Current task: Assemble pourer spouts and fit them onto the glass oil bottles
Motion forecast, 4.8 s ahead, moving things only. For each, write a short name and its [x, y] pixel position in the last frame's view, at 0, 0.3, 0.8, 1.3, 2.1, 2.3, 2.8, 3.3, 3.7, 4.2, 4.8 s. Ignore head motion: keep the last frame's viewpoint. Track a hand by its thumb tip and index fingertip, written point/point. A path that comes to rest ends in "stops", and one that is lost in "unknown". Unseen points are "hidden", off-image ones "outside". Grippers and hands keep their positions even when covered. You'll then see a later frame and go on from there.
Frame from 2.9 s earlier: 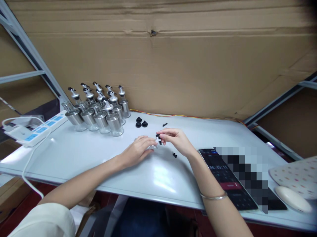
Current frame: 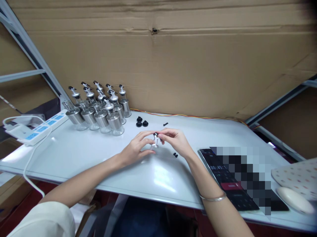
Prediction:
silver pourer spout with black lever: [155, 141] [152, 135] [151, 135] [163, 128] [169, 128] [166, 127] [159, 131] [157, 132] [155, 135] [158, 133] [156, 133]
black ribbed stopper: [145, 124] [145, 124] [145, 124] [145, 124] [149, 122] [148, 127] [148, 131] [150, 132] [150, 135] [153, 134] [153, 133]
left hand: [154, 152]/[155, 145] [151, 145]/[150, 138] [153, 146]/[149, 138] [146, 124]/[146, 118] [147, 126]/[149, 121] [148, 131]/[147, 127] [149, 135]/[148, 129] [150, 135]/[149, 130] [152, 138]/[151, 135] [150, 134]/[151, 135] [152, 135]/[152, 131]
right hand: [158, 135]/[156, 135] [150, 144]/[149, 129] [150, 142]/[151, 134] [160, 130]/[165, 122] [171, 123]/[170, 120] [169, 124]/[170, 121] [164, 128]/[163, 129] [156, 136]/[157, 130] [155, 138]/[156, 135] [160, 131]/[155, 131] [153, 136]/[155, 133]

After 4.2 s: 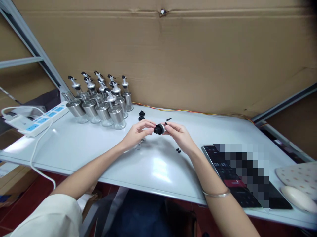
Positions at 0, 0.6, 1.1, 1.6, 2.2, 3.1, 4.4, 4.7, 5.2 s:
silver pourer spout with black lever: [163, 128] [161, 127] hidden hidden hidden [156, 128] [159, 127] stops
black ribbed stopper: [158, 129] [158, 128] [157, 131] [157, 133] [156, 136] [156, 133] [157, 133] [157, 135] [157, 136]
left hand: [155, 129]/[155, 130] [156, 130]/[156, 125] [158, 135]/[156, 128] [157, 137]/[156, 131] [154, 140]/[154, 135] [155, 138]/[160, 128] [157, 136]/[160, 127] [157, 139]/[160, 131] [158, 140]/[163, 133]
right hand: [165, 126]/[159, 126] [157, 131]/[159, 128] [157, 134]/[159, 131] [156, 136]/[160, 134] [155, 141]/[160, 137] [156, 137]/[160, 131] [163, 126]/[162, 131] [163, 128]/[162, 133] [162, 129]/[162, 134]

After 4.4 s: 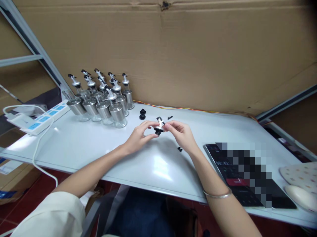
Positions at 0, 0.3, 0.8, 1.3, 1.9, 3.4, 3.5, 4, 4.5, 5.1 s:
silver pourer spout with black lever: [160, 125] [161, 127] [160, 127] [161, 129] [176, 119] [185, 131] [185, 131] [183, 135] [181, 138] [178, 141]
black ribbed stopper: [158, 132] [158, 134] [158, 135] [157, 134] [173, 123] [178, 139] [179, 140] [178, 144] hidden hidden
glass oil bottle with steel sleeve: [105, 113] [105, 113] [105, 113] [105, 113] [102, 109] [171, 155] [172, 156] [173, 159] stops
left hand: [158, 135]/[161, 125] [158, 138]/[162, 129] [159, 139]/[164, 131] [157, 138]/[165, 128] [105, 101]/[97, 90] [184, 146]/[184, 128] [188, 145]/[185, 133] [173, 128]/[181, 151] [173, 129]/[179, 149] [170, 134]/[183, 142]
right hand: [164, 124]/[163, 130] [164, 126]/[163, 131] [163, 127]/[163, 132] [162, 127]/[162, 126] [179, 115]/[174, 115] [189, 125]/[176, 131] [189, 126]/[176, 133] [187, 129]/[173, 135] [182, 134]/[174, 136] [181, 141]/[171, 136]

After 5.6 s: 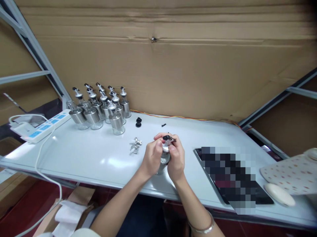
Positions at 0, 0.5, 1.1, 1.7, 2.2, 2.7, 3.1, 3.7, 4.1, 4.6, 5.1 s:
silver pourer spout with black lever: [166, 145] [137, 152] [95, 110] [97, 105] stops
glass oil bottle with steel sleeve: [163, 161] [138, 172] [102, 128] [103, 121] stops
silver pourer spout: [134, 149] [134, 149] [134, 149] [134, 149] [135, 152] [159, 166] [157, 170] [155, 166] stops
small black spout tip: [173, 154] [173, 154] [173, 154] [173, 154] [173, 154] [173, 154] [176, 155] [171, 160] [161, 161] stops
left hand: [161, 138]/[172, 146] [144, 155]/[141, 153] [95, 111]/[95, 108] [116, 124]/[114, 121] [136, 157]/[137, 152] [161, 168]/[160, 170] [160, 168]/[158, 169] [157, 164]/[156, 164] stops
right hand: [170, 144]/[161, 140] [164, 165]/[164, 149] [155, 168]/[154, 164] [153, 170]/[150, 169] [154, 170]/[151, 170] [160, 164]/[157, 163] [174, 157]/[174, 153] [170, 160]/[171, 161] [161, 164]/[158, 159] [160, 165]/[158, 163] [155, 169]/[159, 164]

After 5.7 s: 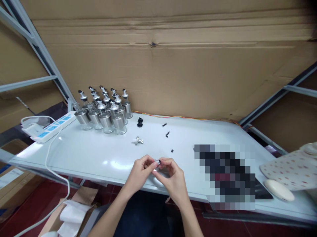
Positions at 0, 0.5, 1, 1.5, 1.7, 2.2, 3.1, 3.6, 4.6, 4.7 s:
silver pourer spout: [156, 165] [157, 162] [159, 161] [158, 161] [158, 160] [158, 159] [168, 156] [164, 157] [164, 159] [162, 157]
small black spout tip: [159, 161] [159, 156] [162, 154] [161, 154] [160, 154] [162, 153] [171, 149] hidden hidden hidden
black ribbed stopper: [140, 124] [140, 124] [140, 124] [140, 124] [140, 125] [145, 126] [156, 154] [158, 155] [160, 159] [158, 158]
left hand: [158, 163]/[157, 166] [154, 160]/[160, 159] [95, 113]/[86, 105] [136, 122]/[140, 117] [139, 125]/[143, 120] [143, 126]/[144, 125] [152, 155]/[152, 152] [154, 158]/[155, 153] [158, 161]/[158, 159] [157, 160]/[155, 158]
right hand: [154, 170]/[160, 165] [156, 167]/[159, 158] [159, 165]/[156, 158] [159, 164]/[154, 163] [159, 164]/[155, 163] [159, 163]/[155, 162] [171, 158]/[174, 157] [167, 160]/[167, 157] [166, 159]/[165, 155] [167, 159]/[169, 152]

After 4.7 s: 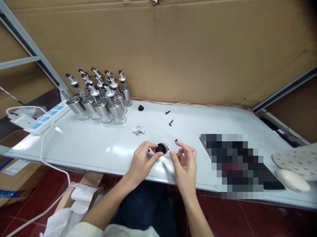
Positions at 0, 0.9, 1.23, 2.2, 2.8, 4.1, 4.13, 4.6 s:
silver pourer spout: [165, 149] [165, 149] [164, 153] hidden hidden [160, 144] [160, 144] [157, 143]
black ribbed stopper: [161, 149] [164, 154] [163, 156] [161, 158] [160, 158] [160, 152] [160, 152] [157, 152]
small black lever: [171, 122] [171, 122] [171, 122] [171, 122] [171, 122] [171, 123] [171, 123] [171, 129]
left hand: [160, 151]/[158, 149] [162, 155]/[163, 148] [164, 158]/[161, 153] [161, 163]/[158, 158] [160, 162]/[158, 159] [160, 155]/[166, 148] [160, 155]/[166, 148] [160, 155]/[163, 148]
right hand: [171, 150]/[173, 142] [165, 155]/[163, 148] [164, 158]/[162, 151] [161, 158]/[161, 157] [162, 157]/[159, 156] [177, 123]/[168, 118] [177, 123]/[168, 119] [172, 131]/[169, 132]

